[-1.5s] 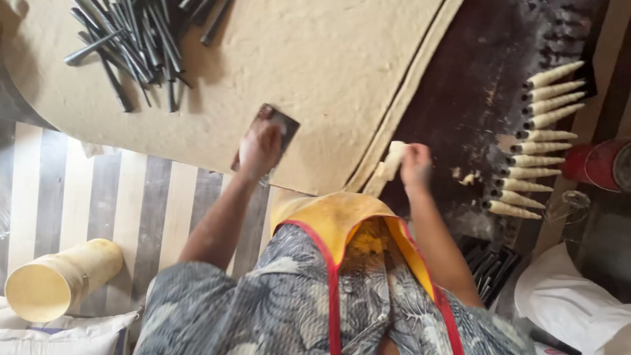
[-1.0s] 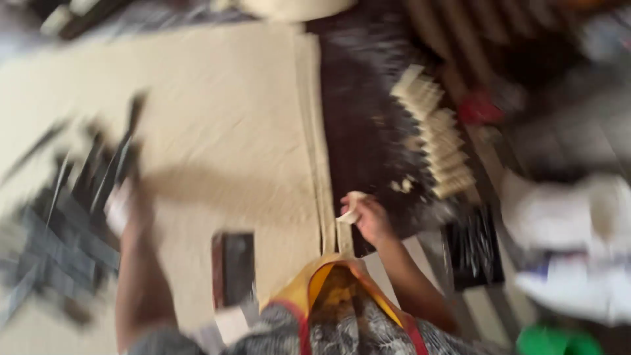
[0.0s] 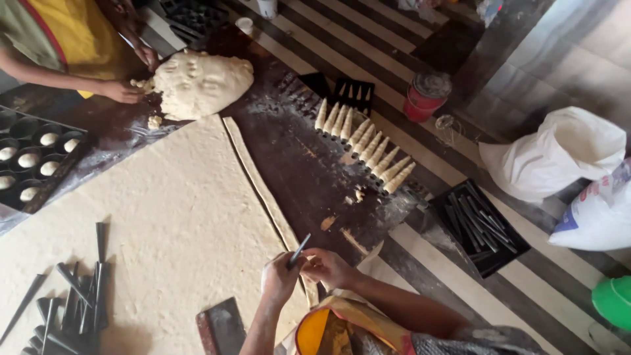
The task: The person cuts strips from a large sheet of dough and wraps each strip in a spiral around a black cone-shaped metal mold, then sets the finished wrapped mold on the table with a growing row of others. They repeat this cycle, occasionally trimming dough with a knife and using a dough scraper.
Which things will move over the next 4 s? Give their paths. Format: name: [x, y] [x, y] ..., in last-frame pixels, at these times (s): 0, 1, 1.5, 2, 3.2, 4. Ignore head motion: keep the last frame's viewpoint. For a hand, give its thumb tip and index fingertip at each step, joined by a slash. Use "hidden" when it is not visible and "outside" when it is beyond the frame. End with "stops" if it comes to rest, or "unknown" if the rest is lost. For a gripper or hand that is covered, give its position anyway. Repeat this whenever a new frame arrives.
black cone mold: [298, 251] [287, 247] [291, 247] [290, 271] [291, 263] [303, 254]
long dough strip: [321, 281] [305, 266] [312, 269] [314, 268] [313, 263] [315, 271]
left hand: [303, 260]/[300, 257] [279, 263]/[279, 258] [285, 263]/[283, 251] [277, 279]/[293, 277] [287, 279]/[284, 266] [292, 278]/[294, 270]
right hand: [304, 269]/[300, 259] [302, 232]/[295, 229] [309, 231]/[305, 224] [319, 237]/[311, 229] [313, 237]/[304, 230] [308, 247]/[299, 244]

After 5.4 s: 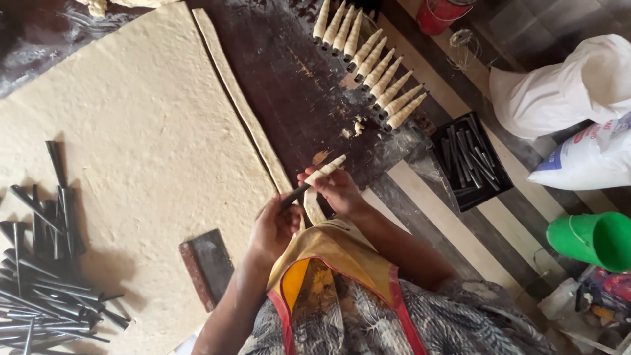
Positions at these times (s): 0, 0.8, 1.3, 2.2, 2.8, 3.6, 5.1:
black cone mold: [312, 180] [323, 178] [323, 176] [321, 180] [318, 178] [317, 157] [311, 180]
long dough strip: [314, 192] [323, 179] [323, 177] [320, 181] [318, 178] [317, 157] [311, 180]
left hand: [277, 198]/[293, 195] [283, 198]/[284, 196] [287, 197]/[287, 195] [285, 197]/[292, 198] [287, 198]/[287, 197] [292, 188]/[292, 190] [301, 199]/[293, 186]
right hand: [315, 181]/[310, 169] [309, 191]/[304, 180] [308, 190]/[302, 178] [308, 193]/[303, 183] [304, 195]/[298, 183] [307, 190]/[302, 183] [299, 210]/[300, 210]

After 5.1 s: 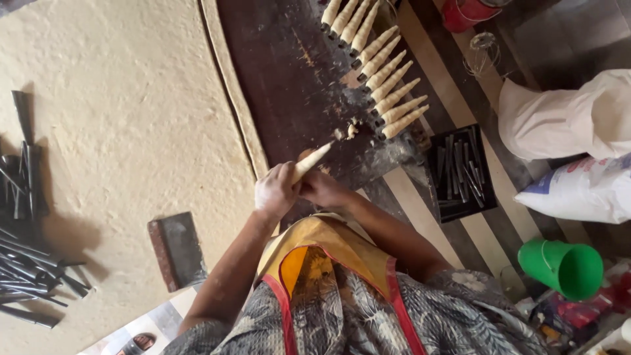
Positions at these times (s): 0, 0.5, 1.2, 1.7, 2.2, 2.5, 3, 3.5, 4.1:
black cone mold: [309, 163] [292, 144] [312, 30] outside stops
long dough strip: [309, 163] [292, 144] [312, 30] outside stops
long dough strip: [235, 89] [235, 89] [235, 89] [235, 89] [203, 114] [214, 132] [263, 170] [261, 184] [233, 207]
left hand: [298, 179]/[293, 165] [290, 161]/[279, 147] [309, 51]/[299, 31] [269, 125]/[260, 110] [259, 205]/[258, 198] [228, 163]/[241, 160] [297, 187]/[302, 186] [225, 198]/[228, 188] [60, 180]/[47, 171]
right hand: [294, 191]/[295, 191] [290, 170]/[288, 171] [339, 145]/[337, 137] [290, 121]/[285, 118] [222, 100]/[225, 95] [260, 187]/[244, 167] [311, 141]/[290, 153] [312, 111]/[301, 112] [276, 161]/[269, 161]

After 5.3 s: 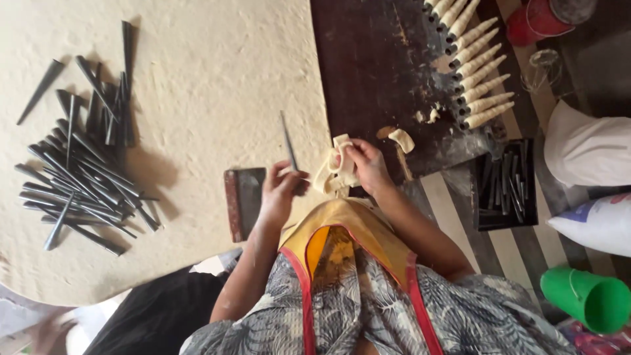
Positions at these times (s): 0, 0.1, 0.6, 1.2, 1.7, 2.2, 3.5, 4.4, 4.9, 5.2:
black cone mold: [289, 146] [308, 154] [318, 132] [341, 169] [345, 177] [346, 182] [362, 158] [369, 151] stops
long dough strip: [335, 166] [339, 167] [340, 172] [351, 176] [352, 172] [352, 171] [354, 167] [358, 167] [364, 161] [365, 162]
left hand: [292, 172]/[288, 163] [307, 180]/[306, 165] [329, 147]/[330, 141] [333, 180]/[334, 169] [339, 192]/[342, 186] [336, 188]/[341, 184] [341, 183]/[349, 175] [324, 166]/[335, 161] [333, 167]/[337, 157] [331, 168]/[338, 159]
right hand: [349, 146]/[343, 143] [349, 146]/[345, 141] [341, 164]/[335, 153] [366, 152]/[357, 148] [367, 148]/[359, 146] [369, 141]/[359, 139] [377, 149]/[364, 140] [376, 156]/[373, 143] [364, 160]/[356, 143] [361, 160]/[354, 142]

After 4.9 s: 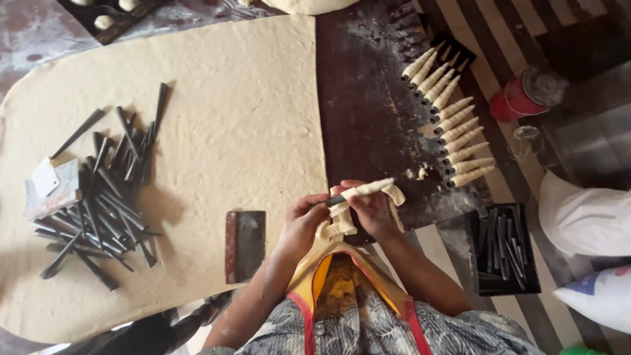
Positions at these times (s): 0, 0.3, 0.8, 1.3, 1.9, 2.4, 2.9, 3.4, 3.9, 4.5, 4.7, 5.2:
black cone mold: [359, 192] [355, 194] [351, 190] [354, 195] [355, 188] [352, 186] [352, 183] [351, 182] [349, 175] [325, 179] [322, 180] [349, 185]
long dough strip: [350, 200] [351, 201] [349, 193] [350, 198] [353, 190] [352, 187] [352, 183] [351, 182] [349, 175] [324, 179] [322, 180] [349, 185]
left hand: [322, 204]/[327, 196] [321, 206]/[327, 198] [314, 200]/[321, 194] [319, 203]/[320, 201] [316, 196]/[318, 195] [317, 198]/[318, 197] [316, 198]/[317, 198] [316, 199]/[315, 199] [318, 201]/[315, 197] [321, 200]/[313, 195] [312, 193]/[307, 188] [350, 204]/[343, 185]
right hand: [351, 200]/[345, 184] [348, 200]/[344, 184] [338, 200]/[334, 188] [337, 203]/[333, 191] [336, 197]/[333, 186] [332, 199]/[328, 189] [328, 201]/[324, 189] [327, 201]/[323, 192] [331, 200]/[325, 188] [318, 211]/[314, 202] [317, 226]/[314, 223] [344, 209]/[340, 204]

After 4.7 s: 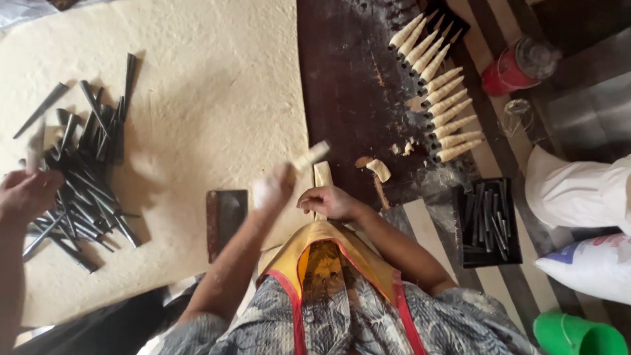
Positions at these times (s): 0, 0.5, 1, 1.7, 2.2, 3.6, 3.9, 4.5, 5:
black cone mold: [307, 159] [336, 163] [435, 189] [431, 179] [426, 172] [339, 133] stops
long dough strip: [307, 159] [336, 163] [435, 189] [431, 179] [426, 172] [339, 133] stops
dough-wrapped cone mold: [457, 151] [457, 151] [457, 151] [457, 151] [457, 151] [457, 151] [457, 151] [431, 177] [431, 178]
left hand: [297, 173]/[291, 168] [336, 184]/[329, 164] [421, 201]/[425, 182] [420, 187]/[421, 175] [417, 181]/[421, 170] [359, 154]/[357, 137] [391, 176]/[382, 167] [392, 165]/[388, 163] [391, 160]/[388, 162]
right hand: [303, 206]/[300, 204] [331, 188]/[326, 183] [414, 214]/[422, 203] [420, 209]/[429, 193] [421, 211]/[428, 196] stops

